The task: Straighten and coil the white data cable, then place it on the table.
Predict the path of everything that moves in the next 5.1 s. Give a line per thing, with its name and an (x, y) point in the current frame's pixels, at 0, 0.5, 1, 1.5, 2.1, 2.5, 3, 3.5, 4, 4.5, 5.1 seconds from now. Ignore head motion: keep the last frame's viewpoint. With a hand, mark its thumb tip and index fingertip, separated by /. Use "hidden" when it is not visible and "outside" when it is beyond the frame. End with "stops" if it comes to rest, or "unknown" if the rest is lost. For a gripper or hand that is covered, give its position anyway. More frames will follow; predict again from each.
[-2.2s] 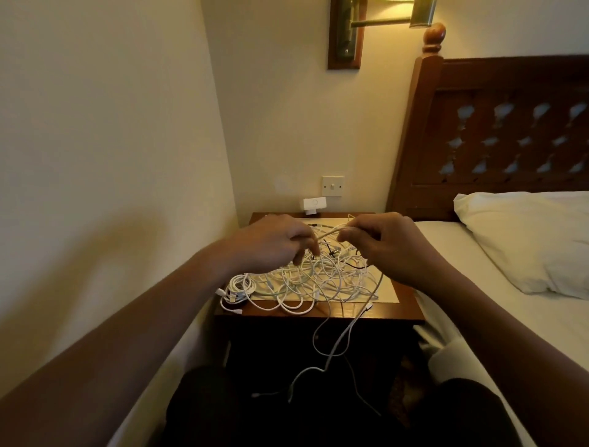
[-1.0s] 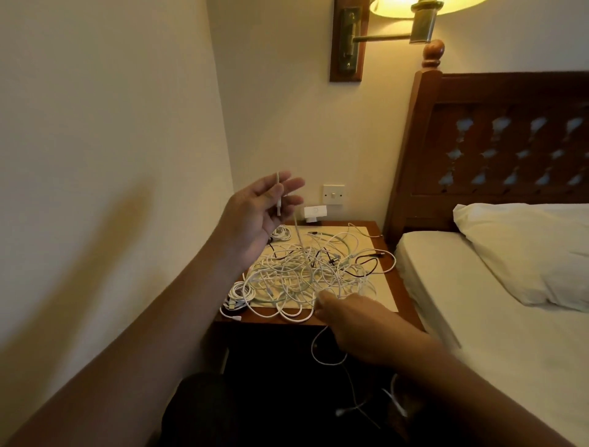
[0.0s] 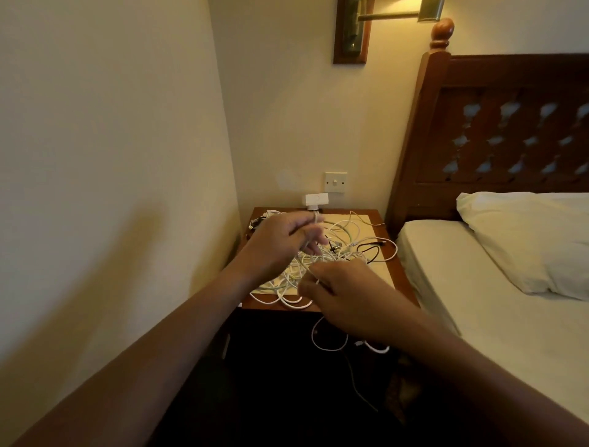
white data cable: (306, 253) (301, 242) (344, 280) (341, 254) (324, 255) (301, 243) (310, 271) (299, 274) (291, 282) (303, 287) (324, 316)
left hand: (316, 225)/(324, 220) (272, 234)/(270, 252) (328, 269)/(330, 295) (313, 257)/(321, 277) (311, 233)/(320, 251) (302, 217)/(311, 215) (298, 250)/(322, 265) (305, 245)/(313, 243) (280, 282)/(275, 294) (300, 275)/(299, 295) (318, 292)/(327, 309)
right hand: (300, 281)/(299, 293) (357, 254)/(350, 265) (370, 277)/(364, 281) (337, 311)/(326, 276) (333, 260)/(321, 272) (303, 306)/(301, 315) (330, 258)/(322, 269) (300, 309)/(304, 321) (377, 277)/(372, 280) (378, 284)/(372, 281) (351, 299)/(345, 296)

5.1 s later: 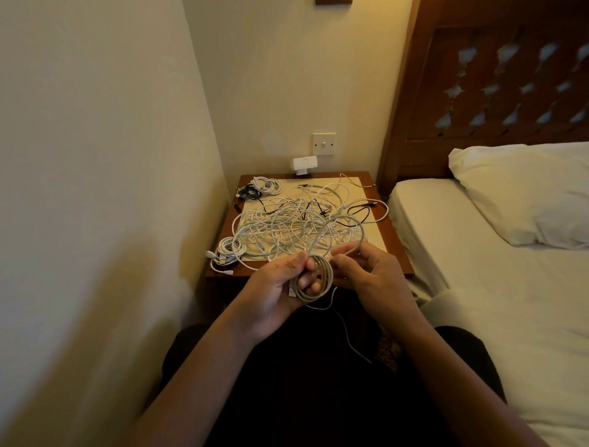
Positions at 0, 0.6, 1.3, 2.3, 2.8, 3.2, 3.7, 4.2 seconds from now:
white data cable: (313, 277) (315, 277) (320, 264) (289, 254) (300, 249) (323, 263) stops
left hand: (305, 253)/(315, 269) (310, 253)/(318, 271) (306, 254)/(315, 252) (278, 238)/(275, 230) (282, 249)/(290, 248) (306, 261)/(315, 260) (301, 261)/(310, 261) (308, 265)/(319, 269)
right hand: (340, 258)/(334, 255) (327, 273)/(316, 272) (348, 264)/(340, 249) (335, 281)/(322, 274) (340, 282)/(341, 279) (328, 273)/(319, 264) (340, 285)/(338, 278) (325, 284)/(326, 269)

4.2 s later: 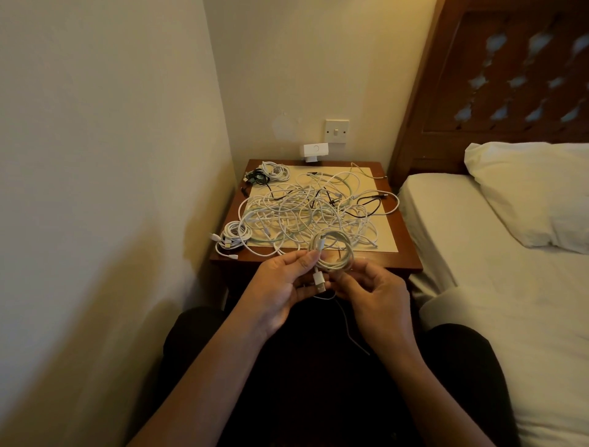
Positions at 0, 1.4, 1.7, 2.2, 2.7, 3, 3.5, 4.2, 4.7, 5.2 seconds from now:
white data cable: (332, 252) (320, 283) (319, 277) (313, 273) (261, 168) (264, 167) (264, 169) hidden hidden (266, 166)
white data cable: hidden hidden hidden hidden hidden hidden hidden (361, 51) outside (464, 105)
tangled white cable: hidden hidden hidden hidden hidden hidden hidden (319, 123) (333, 113) (265, 132)
left hand: (318, 253)/(329, 257) (318, 271)/(321, 262) (313, 266)/(327, 251) (306, 265)/(313, 249) (261, 168)/(259, 159) (266, 163)/(260, 157) (264, 165)/(259, 159) (310, 112)/(307, 106) (334, 128)/(341, 123) (253, 86)/(265, 90)
right hand: (335, 274)/(336, 259) (332, 280)/(326, 273) (330, 274)/(329, 258) (327, 265)/(320, 254) (345, 193)/(339, 188) (350, 173)/(343, 171) (334, 180)/(331, 175) (374, 40)/(370, 42) outside (474, 98)/(471, 104)

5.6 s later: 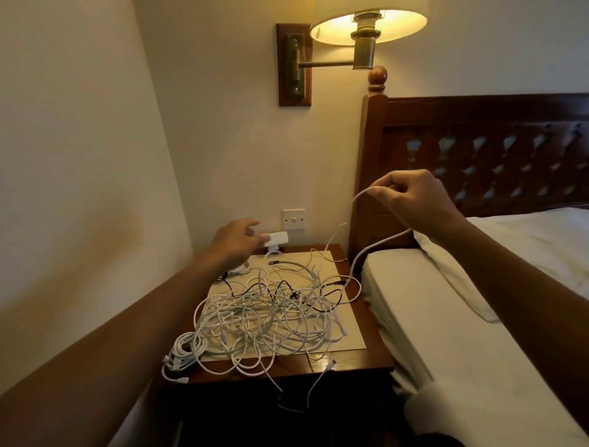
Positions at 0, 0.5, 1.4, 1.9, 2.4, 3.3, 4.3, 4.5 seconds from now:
white data cable: (366, 192) (331, 208) (286, 229) (323, 272) (355, 305) (307, 320) (269, 330) (271, 325)
left hand: (268, 235)/(261, 220) (308, 207)/(306, 206) (297, 234)/(304, 225) (288, 311)/(296, 309) (289, 273)/(284, 243) (189, 314)/(189, 338) (232, 311)/(241, 338) (206, 320)/(225, 331)
right hand: (371, 187)/(369, 190) (356, 206)/(351, 214) (324, 249)/(319, 254) (353, 236)/(345, 239) (322, 235)/(303, 231) (367, 312)/(364, 342) (282, 341)/(270, 350) (311, 331)/(300, 341)

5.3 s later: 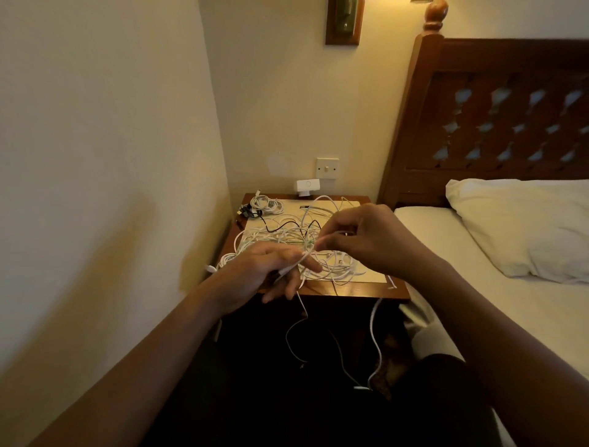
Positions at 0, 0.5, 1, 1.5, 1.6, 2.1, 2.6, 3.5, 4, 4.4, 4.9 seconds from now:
white data cable: (307, 255) (297, 236) (307, 237) (290, 219) (280, 207) (255, 211) (289, 251) (294, 287) (291, 286) (303, 298) (281, 297)
left hand: (299, 248)/(316, 267) (295, 199)/(304, 195) (256, 237)/(241, 248) (249, 201)/(249, 225) (232, 183)/(237, 204) (209, 187)/(214, 198) (270, 240)/(277, 265) (303, 264)/(310, 263) (283, 262)/(303, 275) (307, 288)/(308, 301) (278, 289)/(279, 306)
right hand: (316, 241)/(316, 241) (303, 254)/(300, 261) (386, 242)/(387, 254) (419, 263)/(415, 274) (419, 274)/(415, 283) (409, 298)/(408, 295) (412, 319)/(412, 309) (295, 331)/(292, 333) (320, 300)/(307, 298) (314, 315)/(316, 324) (353, 316)/(346, 311)

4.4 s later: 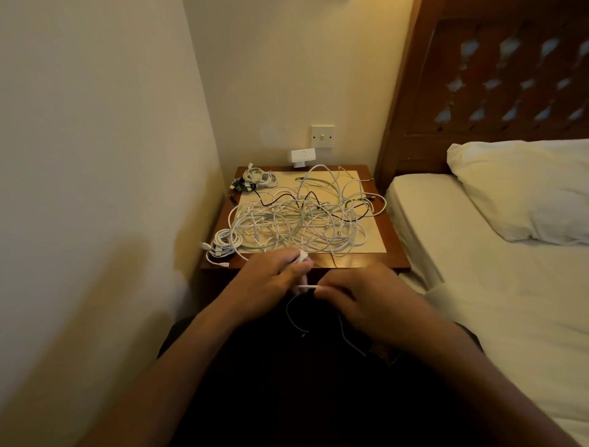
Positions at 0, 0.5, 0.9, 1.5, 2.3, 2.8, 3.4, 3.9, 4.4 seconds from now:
white data cable: (303, 272) (280, 271) (290, 280) (311, 296) (304, 274) (327, 281) (290, 266) (311, 265) (330, 272)
left hand: (306, 261)/(308, 275) (276, 263)/(278, 281) (289, 270)/(290, 291) (310, 275)/(309, 294) (293, 259)/(307, 262) (319, 265)/(330, 264) (285, 250)/(287, 250) (300, 265)/(310, 266) (314, 275)/(322, 277)
right hand: (315, 288)/(317, 297) (355, 287)/(348, 283) (374, 266)/(366, 259) (323, 286)/(314, 281) (361, 282)/(347, 279) (344, 274)/(332, 273) (343, 297)/(329, 281) (332, 280)/(334, 269) (342, 276)/(342, 260)

